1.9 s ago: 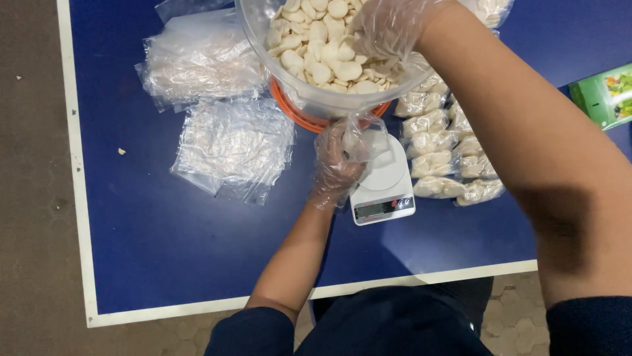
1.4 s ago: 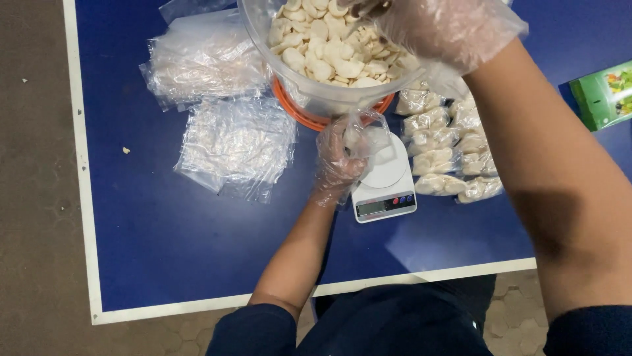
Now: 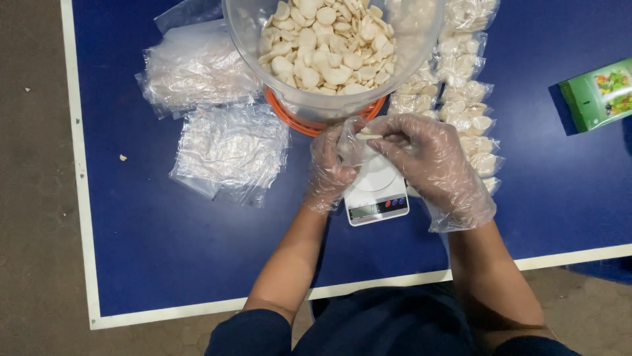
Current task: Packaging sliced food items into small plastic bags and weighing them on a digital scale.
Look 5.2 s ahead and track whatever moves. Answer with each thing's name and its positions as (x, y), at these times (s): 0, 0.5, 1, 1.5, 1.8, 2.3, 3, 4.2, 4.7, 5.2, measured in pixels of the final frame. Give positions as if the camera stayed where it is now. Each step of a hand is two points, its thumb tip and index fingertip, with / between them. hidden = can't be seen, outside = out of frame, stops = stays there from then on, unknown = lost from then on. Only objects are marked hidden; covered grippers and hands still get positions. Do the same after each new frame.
pale food slice: (368, 136) (357, 144) hidden hidden hidden hidden hidden hidden hidden hidden
pale food slice: hidden hidden hidden hidden hidden hidden hidden (391, 115) (365, 143) (363, 140)
left hand: (363, 138)/(356, 123) (366, 143)/(352, 127) (366, 150)/(343, 124) (360, 149)/(344, 125) (358, 153)/(345, 124) (359, 150)/(343, 123) (362, 149)/(344, 126) (364, 148)/(352, 125) (361, 151)/(353, 127) (361, 151)/(346, 127)
right hand: (373, 144)/(372, 130) (370, 142)/(362, 133) (325, 55)/(311, 44) (328, 84)/(326, 94) (331, 60)/(338, 61) (363, 36)/(356, 28) (373, 33)/(364, 36) (390, 111)/(392, 114) (398, 48)/(392, 53) (339, 77)/(323, 79)

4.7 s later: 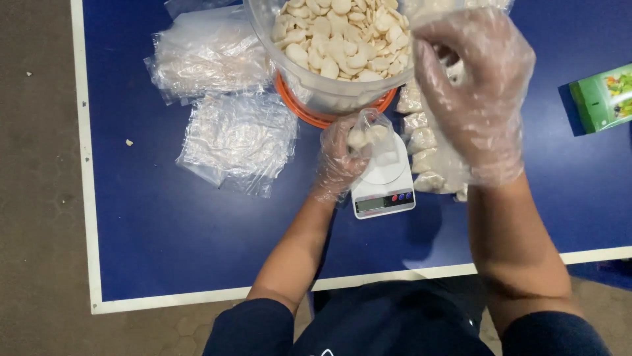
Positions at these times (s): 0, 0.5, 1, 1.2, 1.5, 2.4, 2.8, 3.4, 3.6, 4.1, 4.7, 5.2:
pale food slice: hidden hidden hidden (402, 97) hidden hidden (405, 127) hidden hidden hidden hidden hidden
pale food slice: hidden hidden hidden hidden hidden hidden hidden hidden hidden (419, 43) (373, 134) hidden
left hand: (372, 142)/(364, 117) (370, 143)/(356, 118) (368, 141)/(355, 117) (363, 134)/(357, 120) (362, 133)/(359, 121) (362, 135)/(355, 119) (360, 139)/(354, 120) (359, 142)/(352, 115) (362, 141)/(353, 115) (359, 134)/(352, 119) (372, 142)/(361, 122) (376, 141)/(363, 115)
right hand: (421, 34)/(414, 39) (353, 66)/(336, 68) unknown

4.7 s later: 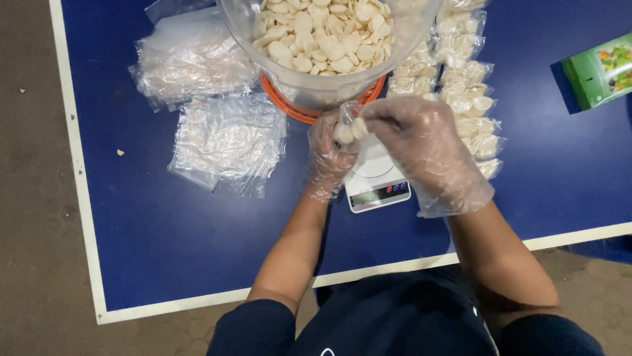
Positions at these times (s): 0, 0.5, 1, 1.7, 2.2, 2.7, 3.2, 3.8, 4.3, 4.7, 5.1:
left hand: (359, 136)/(349, 116) (366, 134)/(351, 109) (365, 137)/(353, 108) (361, 133)/(348, 110) (364, 133)/(347, 109) (359, 136)/(344, 110) (359, 134)/(345, 109) (357, 134)/(345, 110) (358, 136)/(344, 111) (369, 141)/(348, 112) (373, 142)/(354, 113)
right hand: (372, 124)/(365, 115) (351, 82)/(351, 81) (273, 75)/(317, 91) (299, 75)/(291, 54) (371, 92)/(378, 77) (348, 49)/(393, 62) (325, 70)/(354, 58) (367, 52)/(375, 32) (350, 71)/(350, 42) (335, 60)/(337, 54) (357, 84)/(335, 68)

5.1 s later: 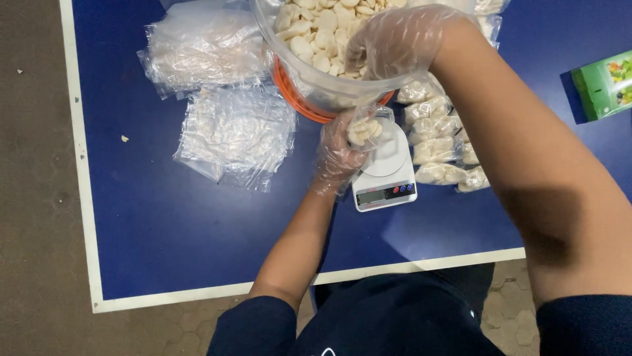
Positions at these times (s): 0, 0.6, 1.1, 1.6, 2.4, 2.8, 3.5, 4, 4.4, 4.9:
left hand: (383, 141)/(365, 111) (375, 132)/(360, 118) (368, 129)/(363, 116) (376, 136)/(364, 114) (371, 137)/(368, 114) (379, 132)/(374, 113) (380, 148)/(375, 116) (382, 147)/(373, 115) (373, 137)/(367, 112) (379, 138)/(362, 112)
right hand: (372, 81)/(350, 64) (382, 17)/outside (403, 119)/(397, 108) (354, 75)/(341, 34) (341, 3)/outside (384, 30)/(381, 24) (372, 41)/(368, 25) (353, 71)/(353, 56) (340, 46)/(331, 37) outside

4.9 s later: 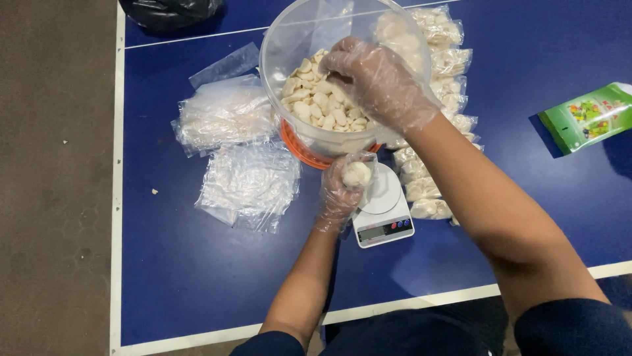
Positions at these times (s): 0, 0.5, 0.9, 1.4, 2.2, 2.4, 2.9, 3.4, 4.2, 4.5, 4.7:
small clear plastic bag: (357, 173) (357, 173) (358, 173) (399, 160) (448, 249) (455, 263) (467, 270) (439, 249) (417, 258) (411, 258) (413, 235)
left hand: (373, 178)/(356, 157) (366, 176)/(355, 161) (368, 177)/(355, 162) (364, 197)/(356, 162) (476, 262)/(470, 225) (473, 288)/(481, 244) (465, 292)/(472, 259) (449, 245)/(453, 233) (403, 241)/(405, 223) (401, 241)/(400, 228) (425, 257)/(408, 223)
right hand: (329, 76)/(325, 72) (375, 163)/(369, 149) (371, 165)/(359, 148) (411, 180)/(423, 173) (458, 250)/(451, 210) (469, 279)/(439, 205) (514, 245)/(507, 191) (489, 222)/(509, 170) (433, 267)/(421, 251) (417, 271)/(412, 249) (424, 245)/(419, 223)

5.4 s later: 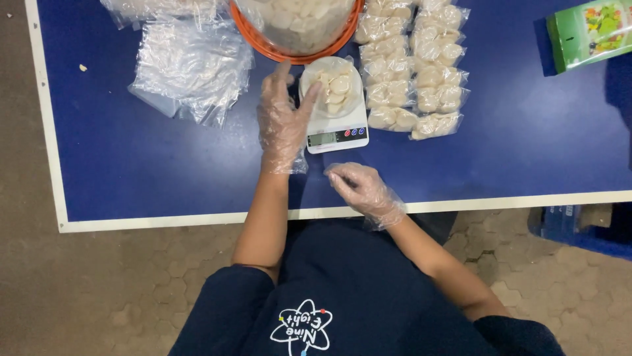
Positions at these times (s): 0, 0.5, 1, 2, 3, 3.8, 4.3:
small clear plastic bag: (334, 87) (334, 87) (334, 87) (342, 87) (287, 43) (269, 2) outside
left hand: (317, 86)/(289, 62) (275, 144)/(270, 165) (274, 154)/(279, 170) (341, 110)/(352, 59) (249, 20)/outside (274, 11)/outside outside
right hand: (331, 176)/(328, 176) (330, 178)/(349, 194) (344, 178)/(347, 193) (349, 171)/(340, 180) (336, 170)/(332, 178) (352, 13)/(364, 17) (297, 69)/outside

